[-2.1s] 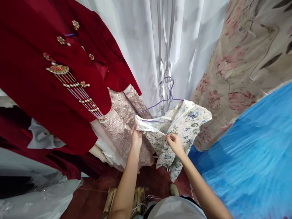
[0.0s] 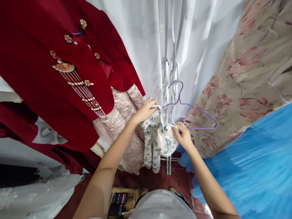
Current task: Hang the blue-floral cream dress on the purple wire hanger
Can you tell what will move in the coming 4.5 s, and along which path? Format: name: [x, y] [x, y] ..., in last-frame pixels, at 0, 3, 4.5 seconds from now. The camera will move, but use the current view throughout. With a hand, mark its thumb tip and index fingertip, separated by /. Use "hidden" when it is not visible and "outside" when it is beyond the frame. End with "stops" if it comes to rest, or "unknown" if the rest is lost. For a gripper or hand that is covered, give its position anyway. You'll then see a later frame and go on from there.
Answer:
blue-floral cream dress: [158, 139] [172, 142] [164, 132]
left hand: [158, 108]/[158, 109] [153, 147]/[162, 146] [159, 153]/[158, 149]
right hand: [173, 128]/[171, 130] [182, 148]/[182, 145] [163, 150]/[165, 155]

